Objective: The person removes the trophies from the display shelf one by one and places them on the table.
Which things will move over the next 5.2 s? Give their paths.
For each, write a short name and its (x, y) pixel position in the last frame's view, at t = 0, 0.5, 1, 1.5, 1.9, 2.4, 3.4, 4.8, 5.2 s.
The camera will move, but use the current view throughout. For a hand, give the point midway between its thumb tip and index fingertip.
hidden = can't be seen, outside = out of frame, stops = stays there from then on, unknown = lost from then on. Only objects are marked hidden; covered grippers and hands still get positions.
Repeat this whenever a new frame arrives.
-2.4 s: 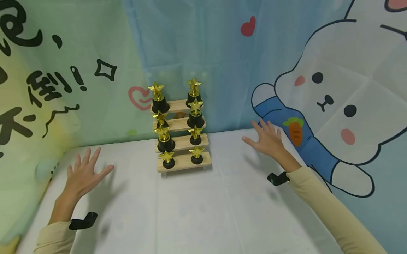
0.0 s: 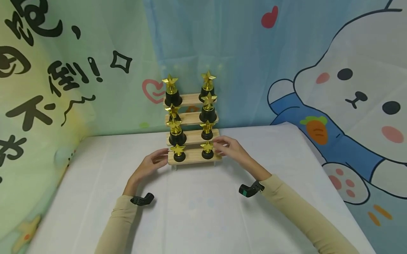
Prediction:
small gold star trophy: (207, 151) (207, 151) (207, 151) (208, 151) (207, 152) (204, 154) (186, 170) (167, 183) (168, 182)
right hand: (220, 142) (220, 143) (219, 144) (219, 144) (218, 144) (216, 147) (199, 161) (179, 176) (179, 176)

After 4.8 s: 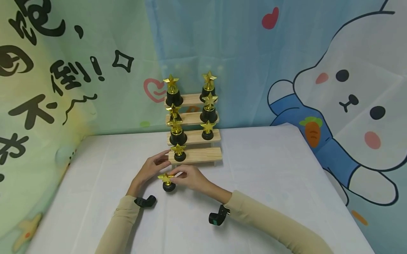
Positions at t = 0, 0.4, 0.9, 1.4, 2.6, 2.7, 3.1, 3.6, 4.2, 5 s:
right hand: (179, 175) (180, 175) (182, 177) (182, 177) (195, 163) (196, 160) (194, 148) (191, 146) (192, 146) (196, 151)

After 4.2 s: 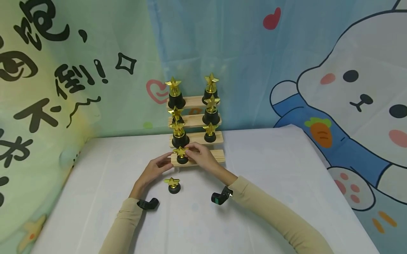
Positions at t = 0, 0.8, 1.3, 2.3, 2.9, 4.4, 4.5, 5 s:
small gold star trophy: (181, 155) (186, 161) (190, 171) (196, 183) (197, 186) stops
right hand: (194, 148) (199, 154) (203, 164) (208, 177) (210, 179) (212, 181) (212, 181) (217, 174)

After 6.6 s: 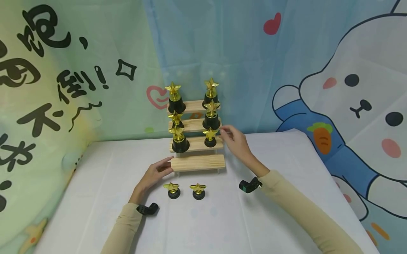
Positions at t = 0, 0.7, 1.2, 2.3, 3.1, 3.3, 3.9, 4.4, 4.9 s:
small gold star trophy: (210, 138) (210, 137) (210, 138) (215, 153) (219, 172) (220, 176) (224, 186) (225, 190) (225, 191)
right hand: (227, 129) (223, 130) (223, 131) (228, 145) (233, 164) (234, 168) (237, 179) (238, 183) (239, 185)

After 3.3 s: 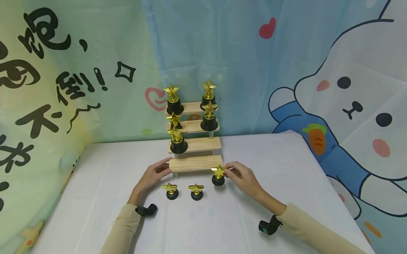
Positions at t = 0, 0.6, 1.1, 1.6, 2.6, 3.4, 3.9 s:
small gold star trophy: (218, 176) (221, 186) (223, 190) stops
right hand: (232, 168) (235, 179) (235, 183) (236, 185) (237, 177) (218, 150) (203, 138)

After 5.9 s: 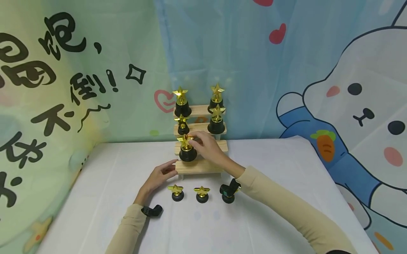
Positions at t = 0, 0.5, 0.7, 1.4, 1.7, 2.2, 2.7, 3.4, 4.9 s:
large gold star trophy: (187, 149) (196, 154) (201, 156) (226, 164) (239, 169) (250, 180) (252, 192) stops
right hand: (197, 137) (206, 144) (211, 146) (238, 154) (250, 159) (263, 171) (266, 181) (266, 185) (236, 109)

